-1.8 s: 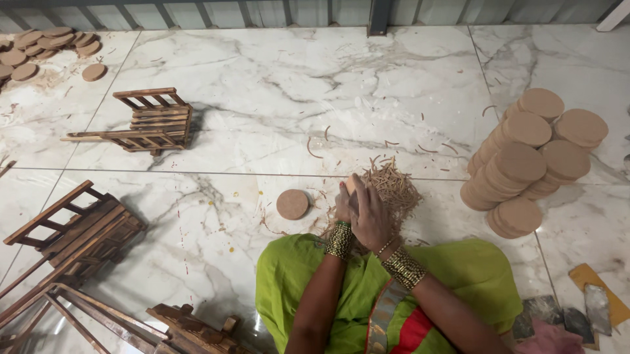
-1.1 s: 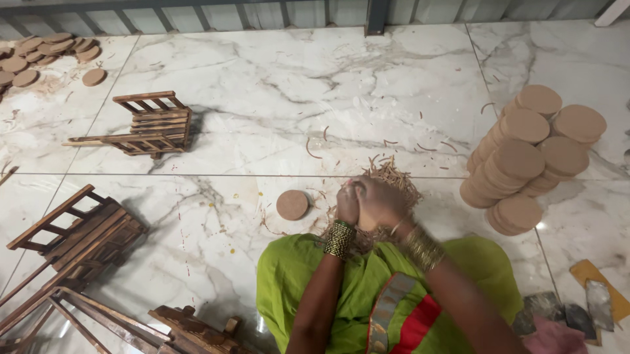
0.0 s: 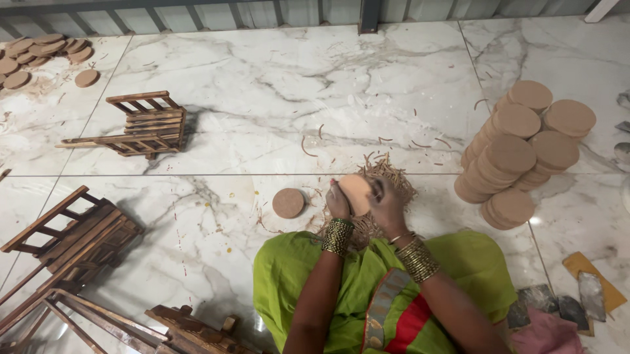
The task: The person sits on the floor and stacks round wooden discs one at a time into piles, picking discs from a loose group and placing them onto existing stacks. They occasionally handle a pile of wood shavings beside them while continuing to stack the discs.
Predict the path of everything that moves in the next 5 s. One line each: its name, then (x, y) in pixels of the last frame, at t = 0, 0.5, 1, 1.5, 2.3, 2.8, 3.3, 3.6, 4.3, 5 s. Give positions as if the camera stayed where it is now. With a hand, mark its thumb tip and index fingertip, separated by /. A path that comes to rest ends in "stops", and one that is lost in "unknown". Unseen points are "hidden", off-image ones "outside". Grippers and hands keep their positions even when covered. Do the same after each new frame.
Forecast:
round wooden disc: (354, 195) (533, 217) (520, 206) stops
round wooden disc: (287, 203) (291, 191) (295, 179) (298, 168) (309, 198) (320, 197) (327, 201) (349, 211) (356, 211) (340, 200)
small grey sandpaper piece: (377, 190) (573, 234) (545, 223) (530, 226) (403, 201) (316, 185) (325, 188) (333, 182) (345, 182) (357, 181)
left hand: (335, 175)/(347, 178) (308, 195)/(278, 181) (306, 197)/(274, 182) (304, 159)/(294, 147) (293, 178)/(313, 176) (323, 178)/(329, 174) (342, 178)/(340, 176) (329, 175)/(342, 182) (329, 176)/(346, 182) (317, 175)/(334, 177)
right hand: (366, 190)/(373, 175) (551, 214)/(567, 209) (527, 214)/(543, 216) (511, 213)/(517, 215) (481, 181)/(503, 174) (308, 204)/(312, 174) (315, 202)/(319, 174) (329, 188)/(325, 173) (332, 185)/(326, 171) (347, 180)/(342, 174)

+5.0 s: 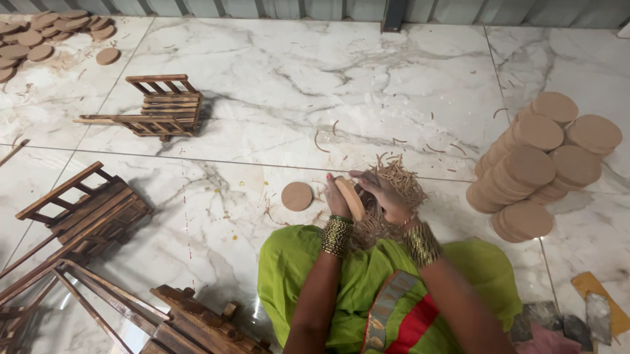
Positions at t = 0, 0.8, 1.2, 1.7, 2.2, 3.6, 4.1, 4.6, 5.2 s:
round wooden disc: (349, 199) (517, 224) (536, 225) (532, 218) stops
round wooden disc: (296, 197) hidden hidden (330, 163) (349, 199) (368, 214) (360, 201) (362, 203) (491, 217)
small grey sandpaper piece: (368, 181) (536, 248) (538, 251) hidden hidden hidden (367, 192) (372, 201) hidden
left hand: (328, 171)/(344, 175) (319, 188)/(290, 174) (313, 190)/(293, 181) (319, 151)/(329, 146) (353, 179)/(361, 174) (347, 178)/(361, 188) (346, 177)/(356, 192) (344, 178)/(349, 190) (337, 181)/(351, 191)
right hand: (359, 179)/(353, 173) (538, 227)/(552, 218) (550, 232)/(569, 231) (533, 200)/(546, 199) (334, 198)/(343, 174) (357, 193)/(354, 178) (364, 196)/(363, 175) (363, 205)/(368, 183) (493, 212)/(507, 200)

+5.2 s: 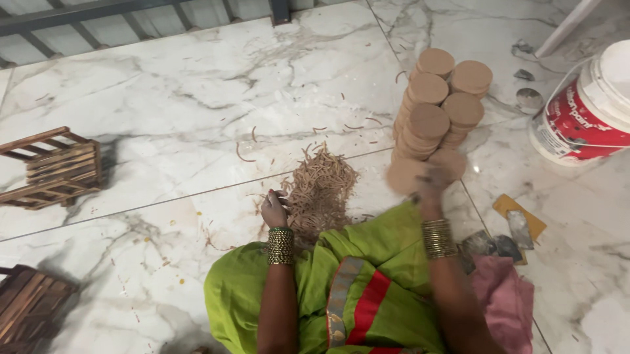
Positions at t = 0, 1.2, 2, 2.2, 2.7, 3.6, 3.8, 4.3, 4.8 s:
round wooden disc: (408, 177) (444, 165) stops
round wooden disc: (428, 121) (428, 121) (428, 121) (428, 121) (428, 121) (402, 115) (351, 166) (307, 198) (285, 192)
pile of wood shavings: (319, 192) (319, 183) (319, 185) (317, 188) (334, 158) (328, 166) stops
left hand: (268, 187)/(285, 191) (346, 221)/(356, 202) (260, 220)/(245, 222) (273, 226)/(262, 230) (311, 161)/(301, 156) (412, 124)/(392, 104) (338, 151)/(351, 145) (299, 177)/(289, 165) (286, 179)/(277, 175)
right hand: (412, 170)/(420, 155) (450, 167)/(466, 164) (470, 168)/(489, 163) (471, 166)/(488, 160) (471, 170)/(487, 162) (466, 152)/(480, 149) (393, 150)/(395, 141) (285, 183)/(278, 176) (268, 185)/(259, 178)

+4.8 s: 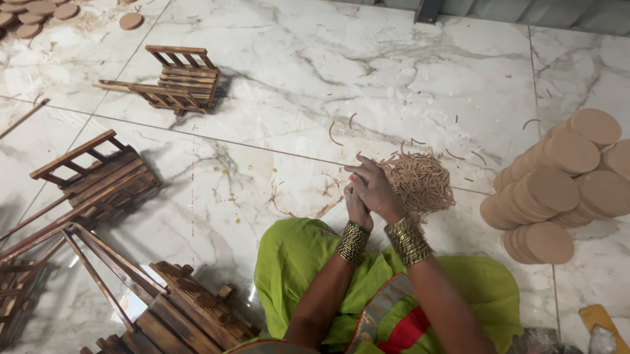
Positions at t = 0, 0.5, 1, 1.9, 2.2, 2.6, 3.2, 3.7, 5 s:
round wooden disc: (549, 242) (549, 242) (549, 242) (549, 242) (549, 242) (549, 242) (549, 242) (542, 240) (375, 199)
round wooden disc: (363, 191) (366, 192) (369, 190) (385, 209) (382, 206) (391, 211) (303, 185) stops
small grey sandpaper piece: hidden hidden hidden hidden (402, 190) (407, 184) hidden hidden (383, 198)
left hand: (366, 178)/(359, 170) (359, 175)/(365, 170) (361, 174)/(371, 179) (371, 177)/(377, 179) (355, 177)/(363, 183) (373, 170)/(376, 186) (302, 185)/(308, 194) (305, 191)/(301, 198) (365, 171)/(396, 165)
right hand: (351, 177)/(344, 166) (357, 184)/(356, 171) (361, 195)/(380, 169) (378, 182)/(376, 172) (400, 188)/(402, 163) (396, 182)/(392, 172) (479, 201)/(484, 192) (534, 225)/(572, 227) (366, 207)/(384, 178)

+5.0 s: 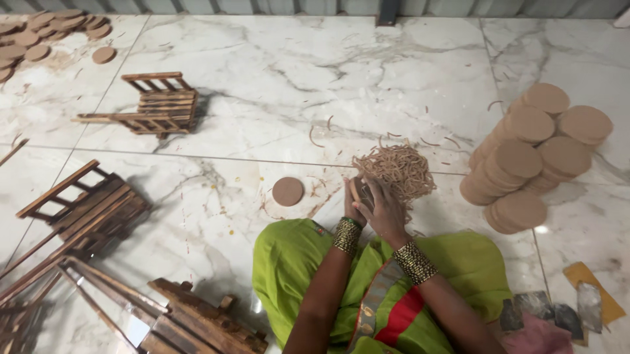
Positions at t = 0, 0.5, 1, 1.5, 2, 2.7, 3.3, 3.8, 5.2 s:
round wooden disc: (523, 209) (523, 209) (523, 209) (523, 209) (523, 209) (523, 209) (523, 209) (520, 213) (321, 183)
round wooden disc: (357, 193) (330, 173) (265, 197) (284, 190) hidden hidden (285, 192) stops
small grey sandpaper piece: (365, 191) (388, 178) (429, 196) (431, 200) (429, 198) (432, 197) hidden hidden (376, 187)
left hand: (345, 169)/(374, 159) (308, 158)/(323, 150) (267, 179)/(264, 170) (298, 188)/(270, 162) (295, 181)/(274, 172) (291, 184)/(282, 174) (324, 185)/(291, 152) (340, 197)/(311, 160) (298, 174)/(305, 172)
right hand: (351, 201)/(364, 172) (376, 176)/(381, 157) (419, 190)/(423, 181) (420, 195)/(424, 186) (417, 195)/(424, 182) (420, 194)/(427, 182) (534, 191)/(569, 187) (487, 199)/(537, 177) (384, 190)/(376, 181)

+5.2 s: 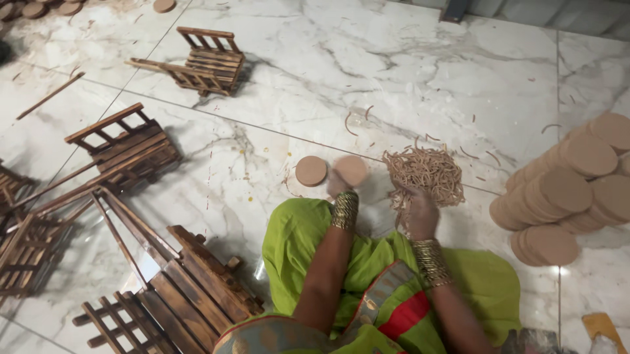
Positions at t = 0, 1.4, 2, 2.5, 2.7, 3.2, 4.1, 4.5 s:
round wooden disc: (552, 245) (552, 245) (546, 252) (495, 221) (405, 204) (388, 197) (383, 188) (308, 152)
round wooden disc: (349, 171) (309, 170) (314, 172) stops
small grey sandpaper piece: (405, 188) (469, 208) (481, 217) (493, 225) hidden hidden (433, 201) (516, 244)
left hand: (328, 158)/(335, 157) (305, 185)/(295, 186) (314, 178)/(299, 176) (381, 172)/(381, 164) (394, 178)/(418, 176) (376, 171)/(401, 163) (361, 164)/(375, 160) (290, 136)/(289, 136)
right hand: (412, 192)/(405, 182) (469, 205)/(480, 198) (511, 234)/(559, 231) (464, 218)/(499, 205) (387, 211)/(408, 189) (368, 204)/(375, 181) (431, 194)/(434, 179) (547, 230)/(544, 220)

